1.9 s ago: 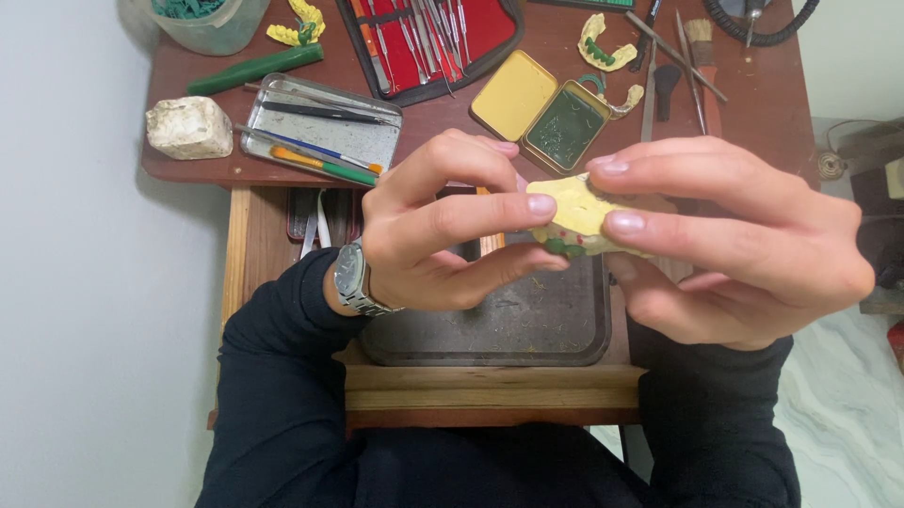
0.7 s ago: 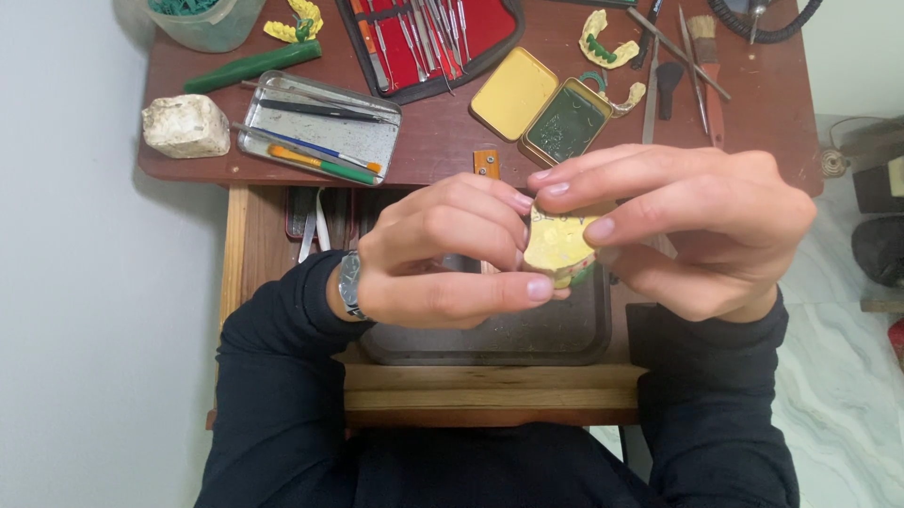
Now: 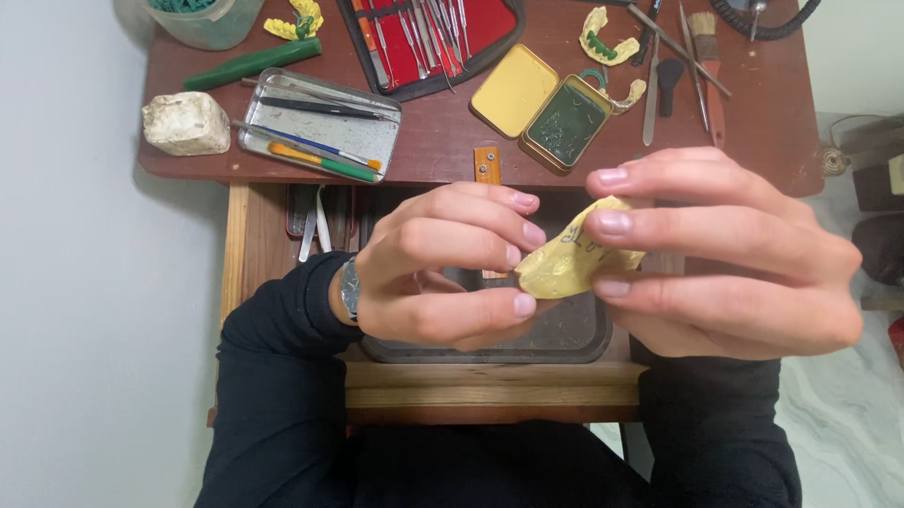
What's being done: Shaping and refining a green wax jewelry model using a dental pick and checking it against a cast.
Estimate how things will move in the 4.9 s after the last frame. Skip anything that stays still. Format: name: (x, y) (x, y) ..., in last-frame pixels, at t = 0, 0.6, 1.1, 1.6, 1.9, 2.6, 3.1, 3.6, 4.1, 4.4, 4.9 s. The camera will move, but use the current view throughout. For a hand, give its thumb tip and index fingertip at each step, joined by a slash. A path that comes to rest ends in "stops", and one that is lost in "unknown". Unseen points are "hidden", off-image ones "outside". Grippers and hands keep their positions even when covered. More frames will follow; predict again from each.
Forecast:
yellow partial dental cast: (576, 251) (582, 263) (576, 263) (583, 233) (578, 233) (598, 247) (610, 254) (622, 265) (625, 265) (626, 269) (616, 280)
small green wax model: hidden hidden hidden (571, 278) (574, 268) (571, 264) (565, 262) (566, 260) (565, 259) (566, 268) (552, 269)
left hand: (543, 300)/(525, 298) (546, 290)/(519, 296) (537, 288)/(503, 276) (555, 263)/(527, 263) (551, 259)/(521, 254) (546, 268)/(523, 253) (547, 264)/(525, 249) (552, 268)/(527, 254) (572, 299)/(533, 265) (579, 310)/(533, 274) (558, 360)/(518, 283)
right hand: (583, 281)/(602, 284) (586, 293)/(617, 304) (577, 307)/(606, 311) (608, 263)/(643, 243) (610, 269)/(628, 206) (595, 268)/(629, 193) (606, 275)/(650, 206) (600, 283)/(654, 211) (618, 303)/(683, 245) (626, 314)/(684, 243) (667, 297)/(680, 210)

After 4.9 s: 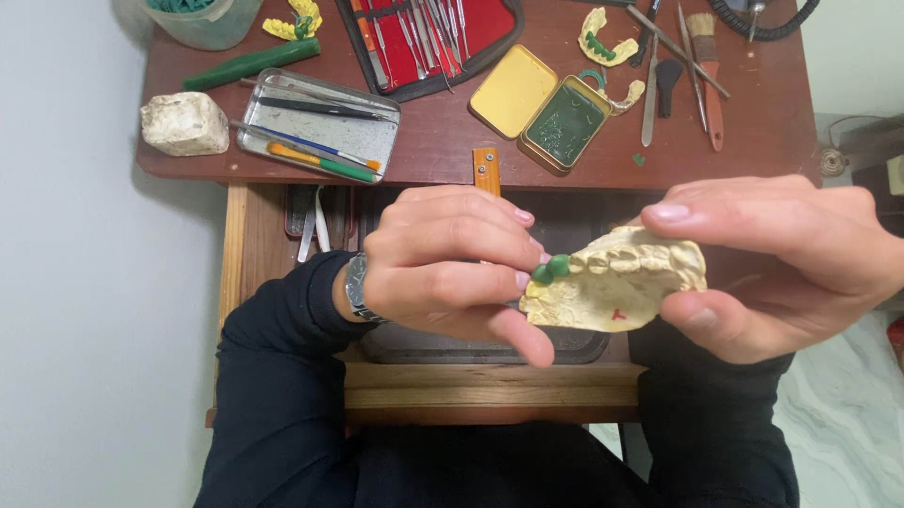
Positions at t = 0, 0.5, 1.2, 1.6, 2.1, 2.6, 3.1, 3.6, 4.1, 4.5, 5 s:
yellow partial dental cast: (614, 279) (605, 269) (587, 204) (586, 207) (579, 221) (584, 228) (594, 253) (562, 262) (559, 266) (551, 263) (554, 205)
small green wax model: (551, 268) (545, 258) (583, 259) hidden hidden hidden hidden (537, 323) (564, 315) (572, 281) (581, 200)
left hand: (557, 360)/(517, 282) (542, 348)/(510, 276) (556, 269)/(527, 271) (565, 270)/(557, 273) (572, 282)/(557, 282) (561, 284)/(542, 289) (567, 280)/(502, 257) (566, 319)/(513, 281) (563, 328)/(501, 282) (543, 248)/(528, 243) (546, 199)/(536, 196)
right hand: (666, 296)/(678, 209) (649, 275)/(665, 204) (581, 172)/(633, 158) (571, 168)/(602, 155) (575, 204)/(583, 166) (582, 197)/(609, 177) (621, 239)/(669, 255) (581, 252)/(605, 231) (579, 256)/(607, 227) (579, 263)/(592, 188) (564, 206)/(585, 177)

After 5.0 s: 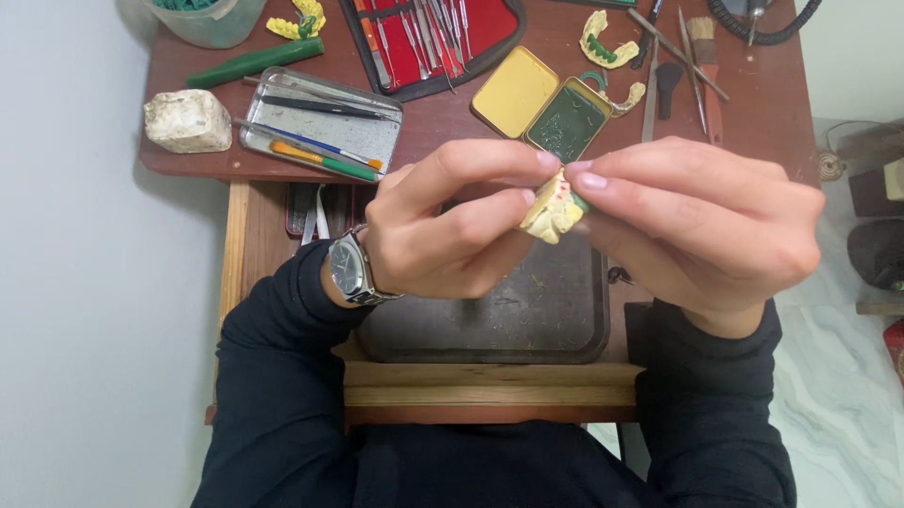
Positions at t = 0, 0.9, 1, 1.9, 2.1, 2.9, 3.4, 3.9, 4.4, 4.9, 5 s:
yellow partial dental cast: (552, 207) (441, 134) (440, 133) (428, 124) stops
small green wax model: (579, 203) (656, 175) (652, 183) (562, 168) (534, 148) (532, 163) (532, 194) (539, 202) stops
pointed metal needle file: (694, 73) (694, 73) (694, 73) (694, 73) (694, 73) (694, 73) (652, 185) (659, 225) (637, 225) (626, 225) (602, 219)
left hand: (546, 202)/(536, 199) (425, 104)/(432, 99) (426, 105)/(432, 96) (550, 200)/(563, 130) (537, 173)/(540, 129) (536, 188)/(535, 149) (538, 224)/(528, 175) (533, 240)/(525, 180) (540, 241)/(530, 185) (541, 246)/(527, 195) (547, 247)/(531, 197)
right hand: (563, 210)/(582, 181) (632, 170)/(701, 167) (621, 175)/(688, 176) (592, 182)/(638, 116) (728, 56)/(758, 4) (738, 23)/(738, 18) (655, 172)/(681, 172) (693, 230)/(721, 226) (672, 238)/(681, 231) (678, 237)/(674, 228) (644, 236)/(646, 226)

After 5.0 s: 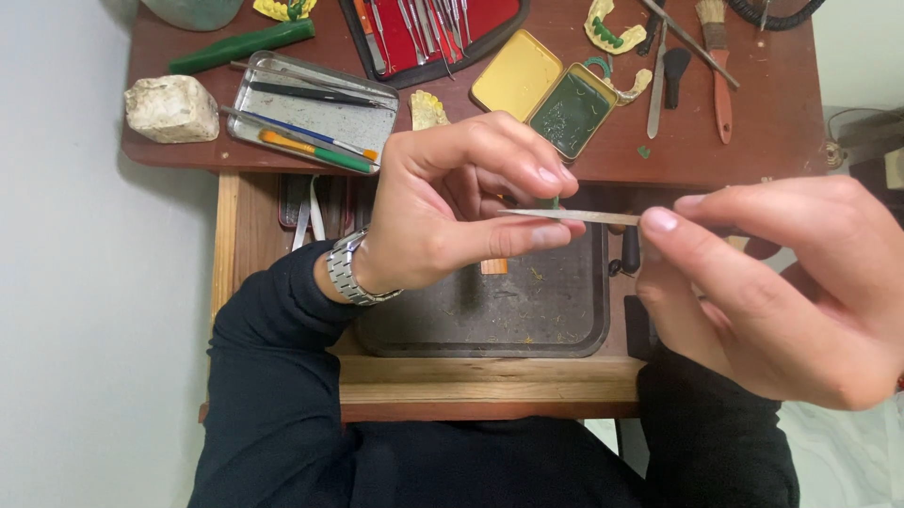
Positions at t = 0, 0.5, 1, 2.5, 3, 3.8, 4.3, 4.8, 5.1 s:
small green wax model: (548, 203) (550, 206) (550, 213) (553, 216) (553, 217) (550, 222) (544, 232) (533, 233) (531, 239)
pointed metal needle file: (617, 219) (615, 221) (675, 219) (673, 230) (614, 231) (680, 234) (652, 223) (651, 232) (622, 233)
left hand: (553, 245)/(538, 193) (554, 247)/(540, 197) (551, 246)/(544, 195) (549, 252)/(545, 201) (552, 251)/(546, 206) (549, 252)/(543, 206) (549, 266)/(537, 203) (549, 271)/(524, 199) (553, 273)/(521, 210)
right hand: (652, 233)/(656, 223) (643, 248)/(650, 223) (712, 250)/(720, 220) (713, 261)/(717, 232) (652, 248)/(653, 231) (721, 263)/(729, 231) (697, 236)/(700, 218) (684, 234)/(694, 223) (659, 237)/(657, 228)

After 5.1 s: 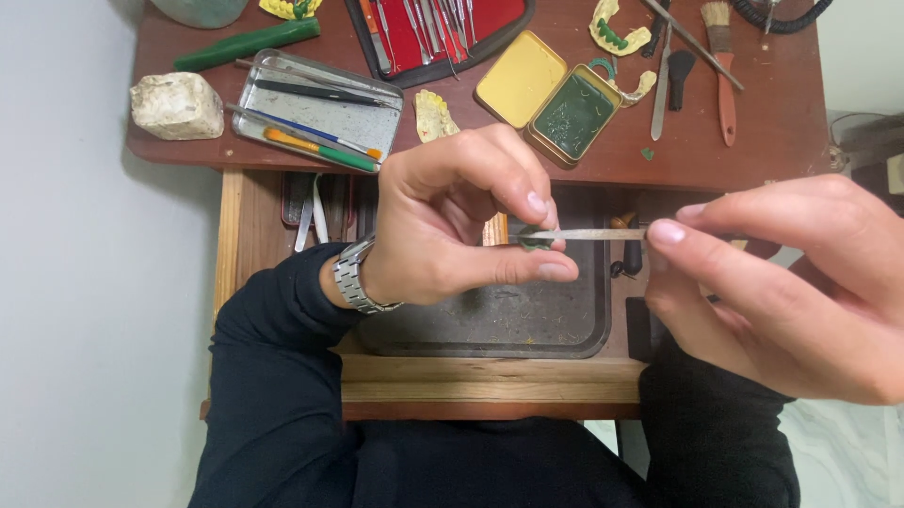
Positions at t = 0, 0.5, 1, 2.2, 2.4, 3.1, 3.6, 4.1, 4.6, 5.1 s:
small green wax model: (535, 240) (527, 245) (528, 244) (536, 242) (535, 246) (523, 247) (526, 250) (525, 247) (546, 238) (554, 229)
pointed metal needle file: (624, 234) (618, 238) (608, 229) (680, 218) (683, 231) (621, 244) (607, 239) (601, 234) (698, 232) (663, 247)
left hand: (557, 274)/(526, 211) (553, 283)/(517, 216) (555, 285)/(523, 219) (546, 281)/(517, 222) (545, 283)/(511, 230) (553, 275)/(497, 225) (557, 274)/(506, 226) (557, 274)/(502, 222) (549, 272)/(531, 220) (549, 273)/(535, 212)
right hand: (661, 239)/(660, 230) (653, 246)/(654, 229) (640, 239)/(648, 222) (707, 217)/(732, 211) (708, 234)/(731, 231) (662, 261)/(659, 239) (644, 248)/(644, 232) (637, 242)/(639, 228) (724, 227)/(755, 230) (697, 253)/(706, 246)

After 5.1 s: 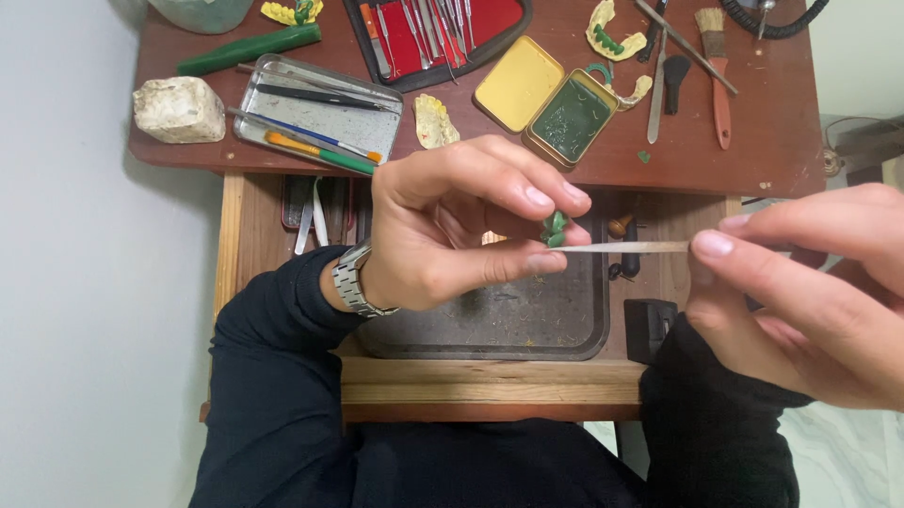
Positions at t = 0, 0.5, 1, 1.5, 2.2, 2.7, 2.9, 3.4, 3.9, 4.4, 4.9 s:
small green wax model: (555, 229) (554, 236) (554, 241) (552, 243) (557, 247) (553, 254) (549, 254) (557, 258) stops
pointed metal needle file: (664, 247) (613, 250) (612, 251) (703, 247) (656, 247) (620, 255) (682, 243) (662, 249) (655, 248) (658, 259) (675, 247)
left hand: (550, 273)/(537, 211) (553, 275)/(538, 230) (557, 273)/(537, 239) (554, 283)/(539, 228) (555, 283)/(540, 240) (554, 289)/(544, 243) (550, 283)/(537, 243) (554, 293)/(542, 252) stops
right hand: (698, 254)/(706, 246) (647, 269)/(651, 247) (643, 272)/(651, 246) (728, 283)/(756, 243) (687, 251)/(700, 231) (662, 262)/(654, 238) (710, 250)/(725, 223) (696, 254)/(700, 228) (690, 255)/(690, 226) (689, 260)/(692, 235) (705, 250)/(713, 222)

